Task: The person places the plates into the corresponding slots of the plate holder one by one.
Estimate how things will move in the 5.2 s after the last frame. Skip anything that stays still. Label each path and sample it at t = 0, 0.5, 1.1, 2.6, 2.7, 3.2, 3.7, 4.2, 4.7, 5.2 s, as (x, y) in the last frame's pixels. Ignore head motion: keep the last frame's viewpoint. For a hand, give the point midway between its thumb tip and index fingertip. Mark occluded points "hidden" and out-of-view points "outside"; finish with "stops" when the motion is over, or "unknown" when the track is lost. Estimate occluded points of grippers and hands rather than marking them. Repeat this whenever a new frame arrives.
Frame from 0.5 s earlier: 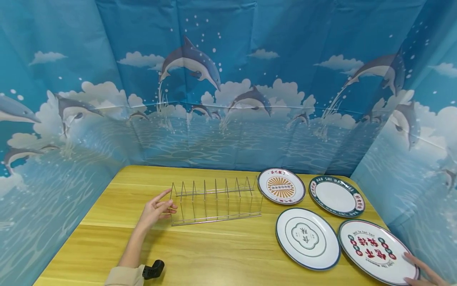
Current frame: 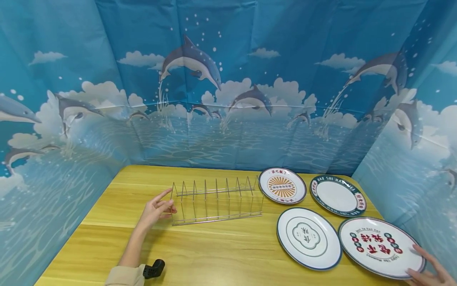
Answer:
white plate with large red characters: hidden (382, 223) (298, 177) (192, 179) (191, 184) (189, 192) stops

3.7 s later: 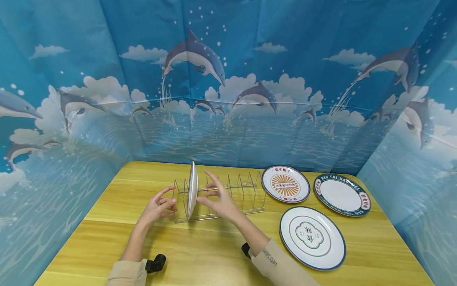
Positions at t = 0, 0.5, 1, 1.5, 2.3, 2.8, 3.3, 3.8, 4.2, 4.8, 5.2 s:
white plate with flower outline: (311, 237) (311, 237) (311, 237) (311, 237) (312, 236) (315, 221) (287, 183) (236, 173) (217, 175) (207, 178) (204, 187)
right hand: (210, 183) (294, 183) (353, 215) (345, 227) (343, 236) (348, 222) (319, 184) (261, 170) (237, 169) (217, 175) (209, 186)

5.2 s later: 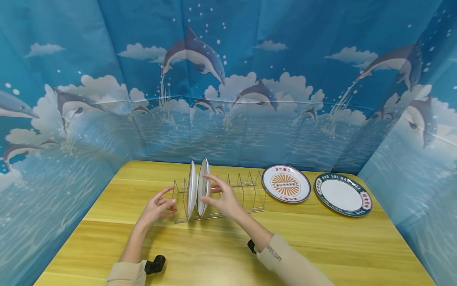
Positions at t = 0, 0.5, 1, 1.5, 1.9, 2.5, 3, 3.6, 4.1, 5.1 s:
plate with dark green lettered rim: (343, 195) (343, 195) (343, 195) (343, 195) (343, 195) (342, 194) (341, 196) (343, 198) (349, 181) (242, 168)
right hand: (209, 186) (212, 188) (303, 169) (385, 193) (389, 203) (370, 205) (369, 206) (371, 204) (377, 190) (266, 166)

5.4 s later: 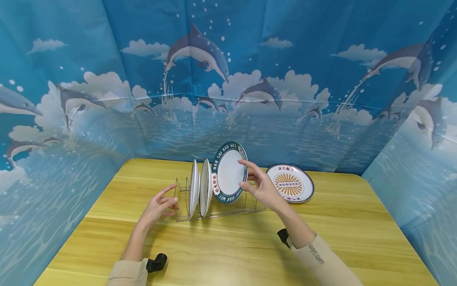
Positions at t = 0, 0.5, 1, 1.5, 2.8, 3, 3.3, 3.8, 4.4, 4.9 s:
plate with dark green lettered rim: (230, 172) (220, 178) (217, 186) stops
plate with orange sunburst: (289, 184) (289, 184) (289, 184) (289, 184) (289, 184) (289, 184) (289, 185) (289, 186) (292, 185) (290, 159)
right hand: (246, 172) (229, 179) (223, 190) (237, 181) (314, 187) (311, 190) (310, 192) (314, 190) (317, 184) (316, 164)

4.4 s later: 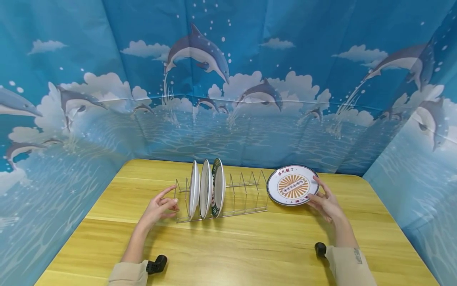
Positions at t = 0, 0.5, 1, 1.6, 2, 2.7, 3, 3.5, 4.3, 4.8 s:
white plate with large red characters: (194, 190) (194, 190) (194, 190) (194, 190) (194, 190) (194, 190) (194, 190) (194, 190) (225, 198) (227, 198)
white plate with flower outline: (206, 188) (206, 188) (206, 188) (206, 188) (206, 188) (206, 188) (206, 188) (206, 188) (242, 190) (245, 188)
plate with dark green lettered rim: (218, 188) (218, 188) (218, 188) (218, 188) (218, 188) (218, 188) (218, 188) (218, 188) (252, 183) (255, 182)
plate with orange sunburst: (293, 186) (291, 161) (251, 167) (236, 174) (231, 180) (230, 185) (230, 186) (230, 186) (262, 176) (263, 175)
metal wire plate rack: (226, 199) (226, 199) (226, 199) (226, 199) (226, 199) (226, 199) (226, 199) (223, 204) (245, 203) (246, 204)
left hand: (183, 193) (183, 193) (183, 193) (183, 192) (183, 192) (184, 192) (183, 193) (184, 193) (222, 211) (220, 209)
right hand: (318, 185) (317, 165) (273, 170) (246, 180) (238, 188) (236, 193) (262, 181) (269, 190) (282, 169) (291, 165)

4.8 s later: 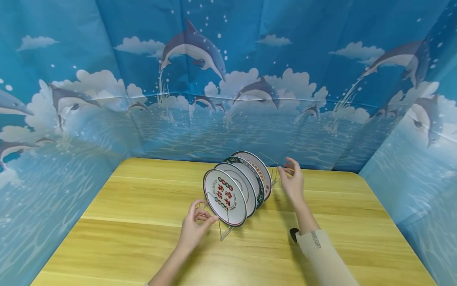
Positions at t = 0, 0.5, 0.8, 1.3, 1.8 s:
plate with orange sunburst: (261, 174) (261, 174) (261, 174) (255, 164) hidden
left hand: (217, 208) (208, 193) (213, 195) (218, 203) unknown
right hand: (288, 163) (245, 200) (227, 212) (235, 219) unknown

